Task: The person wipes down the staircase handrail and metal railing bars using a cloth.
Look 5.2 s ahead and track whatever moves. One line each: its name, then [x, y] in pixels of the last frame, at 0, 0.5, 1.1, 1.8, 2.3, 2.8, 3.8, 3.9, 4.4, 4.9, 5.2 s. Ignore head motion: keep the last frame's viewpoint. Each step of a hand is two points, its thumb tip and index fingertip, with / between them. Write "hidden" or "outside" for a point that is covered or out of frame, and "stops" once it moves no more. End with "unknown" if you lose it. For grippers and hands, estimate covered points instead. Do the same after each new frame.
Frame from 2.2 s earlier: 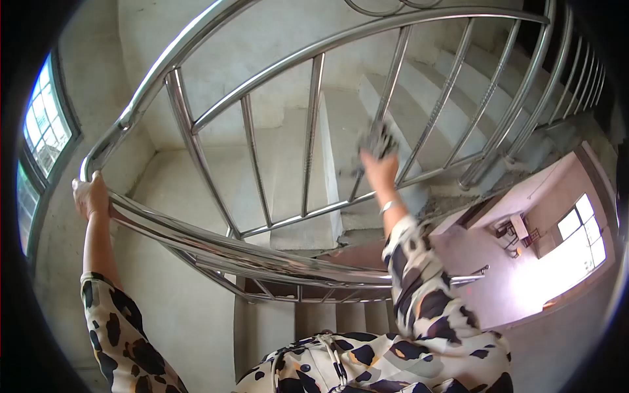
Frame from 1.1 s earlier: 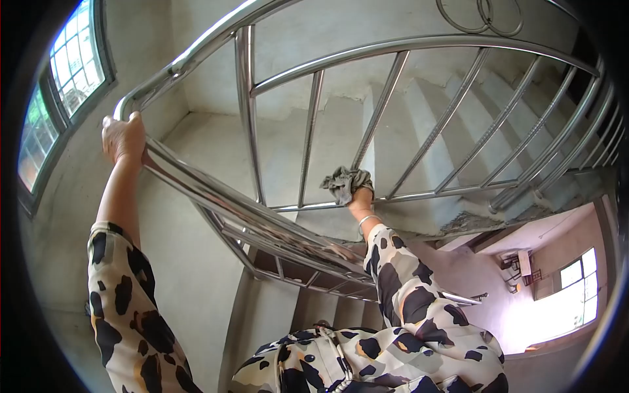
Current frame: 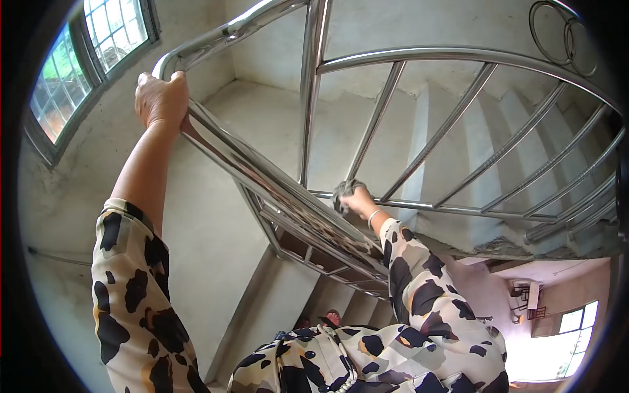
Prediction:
grey cleaning cloth: [348, 194] [497, 78] [387, 203] [511, 123] [483, 186] [575, 132] [580, 134] [548, 169] [584, 188] [594, 159] [530, 214]
left hand: [176, 74]/[153, 81] [176, 72]/[152, 79] [176, 72]/[151, 79] [174, 72]/[152, 79] [173, 73]/[149, 78] [168, 73]/[148, 76] [169, 74]/[155, 72] [167, 75]/[154, 72] [171, 73]/[149, 73] [163, 75]/[149, 83] [165, 83]/[152, 98]
right hand: [341, 197]/[345, 189] [495, 87]/[509, 78] [391, 212]/[391, 200] [509, 145]/[530, 130] [492, 192]/[501, 183] [566, 144]/[583, 129] [576, 147]/[589, 130] [544, 179]/[558, 163] [581, 194]/[595, 186] [595, 171]/[602, 159] [525, 224]/[534, 213]

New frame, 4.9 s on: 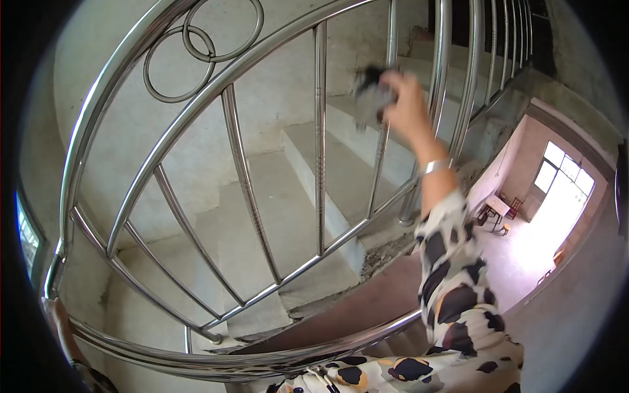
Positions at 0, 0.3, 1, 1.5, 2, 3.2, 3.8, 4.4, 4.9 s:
grey cleaning cloth: [374, 93] [364, 215] [373, 81] [436, 16] [414, 167] outside [289, 31] outside [215, 21]
left hand: [55, 292]/[53, 300] [59, 299]/[60, 311] [61, 286]/[60, 300] [59, 278]/[58, 293] [65, 277]/[63, 292] [60, 296]/[57, 306] [53, 290]/[54, 303] unknown
right hand: [387, 103]/[384, 82] [367, 229]/[366, 211] [386, 93]/[381, 70] [440, 25]/[439, 2] [415, 182]/[414, 162] outside [303, 28]/[289, 24] outside [229, 20]/outside

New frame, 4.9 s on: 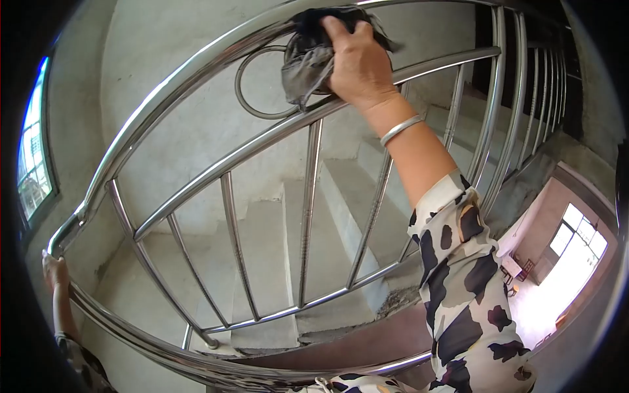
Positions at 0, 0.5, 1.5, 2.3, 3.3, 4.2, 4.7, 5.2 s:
grey cleaning cloth: [319, 54] [288, 76] [241, 128] [295, 270] [294, 280] [241, 292] [211, 298] [196, 295]
right hand: [332, 57]/[328, 27] [297, 68]/[304, 40] [245, 143]/[240, 134] [291, 279]/[291, 261] [299, 278]/[301, 259] [243, 298]/[240, 280] [219, 304]/[213, 282] [197, 303]/[191, 290]

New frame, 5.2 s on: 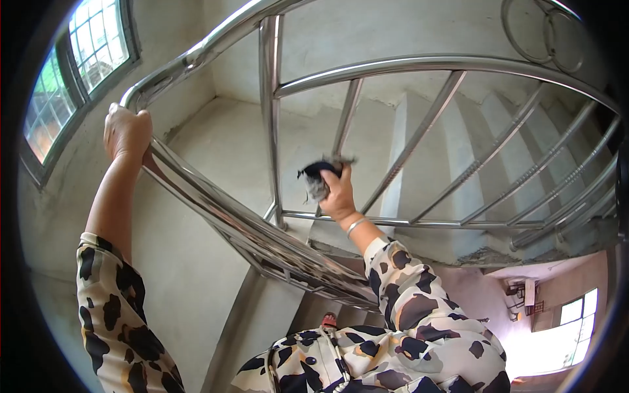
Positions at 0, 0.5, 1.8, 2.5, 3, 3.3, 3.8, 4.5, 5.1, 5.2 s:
grey cleaning cloth: [322, 178] [310, 213] [437, 68] [386, 191] [526, 101] [410, 231] [586, 107] [472, 223] [584, 143] [563, 170]
left hand: [138, 114]/[123, 112] [138, 115]/[122, 112] [133, 115]/[121, 110] [135, 116]/[121, 111] [135, 113]/[119, 109] [136, 116]/[118, 110] [133, 113]/[116, 107] stops
right hand: [318, 186]/[321, 171] [317, 215]/[315, 199] [471, 70]/[450, 49] [391, 200]/[385, 186] [519, 121]/[539, 97] [412, 238]/[413, 224] [588, 119]/[598, 101] [479, 220]/[484, 209] [592, 155]/[596, 139] [566, 181]/[575, 166]

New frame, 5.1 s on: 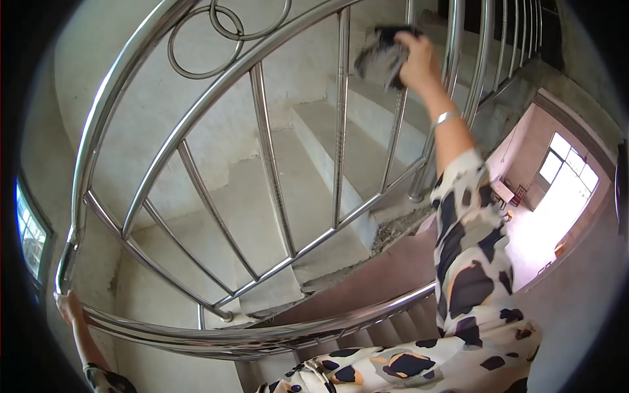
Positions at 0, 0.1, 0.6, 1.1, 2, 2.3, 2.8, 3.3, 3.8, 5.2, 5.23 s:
grey cleaning cloth: [384, 57] [381, 105] [397, 134] [445, 4] [430, 171] [403, 178] [423, 179] [376, 211] [348, 255] [338, 250] [335, 248]
left hand: [66, 293]/[55, 291] [66, 293]/[55, 291] [66, 291]/[55, 290] [78, 277]/[67, 276] [90, 275]/[80, 273] [85, 265]/[75, 263] [80, 268]/[71, 267] [75, 281]/[67, 280] [73, 281]/[65, 283] [66, 290]/[59, 295] [66, 290]/[60, 295]
right hand: [404, 58]/[397, 38] [394, 110]/[392, 87] [399, 129]/[407, 115] outside [437, 168]/[441, 155] [395, 187]/[404, 170] [401, 190]/[398, 194] [364, 219]/[367, 210] [342, 255]/[345, 241] [332, 253]/[333, 245] [328, 250]/[329, 243]

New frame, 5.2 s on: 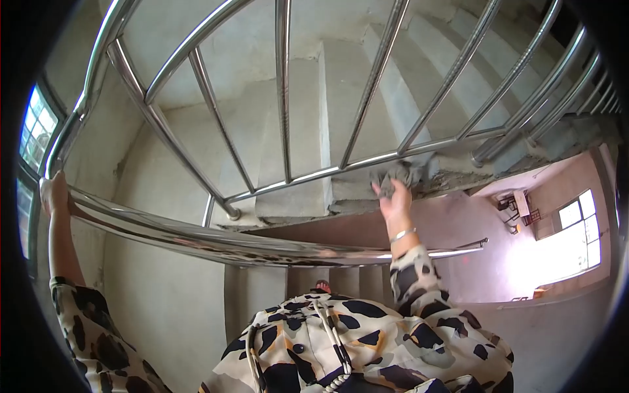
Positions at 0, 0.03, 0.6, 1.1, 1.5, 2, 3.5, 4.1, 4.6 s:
grey cleaning cloth: [392, 179] [390, 176] [309, 185] [300, 180] [308, 190] [240, 209] [226, 195] [242, 196] [260, 156]
right hand: [385, 180]/[388, 172] [382, 175]/[384, 168] [309, 181]/[307, 175] [296, 201]/[296, 198] [311, 185]/[308, 182] [240, 205]/[239, 207] [230, 203]/[229, 200] [248, 210]/[249, 207] [280, 161]/[270, 146]

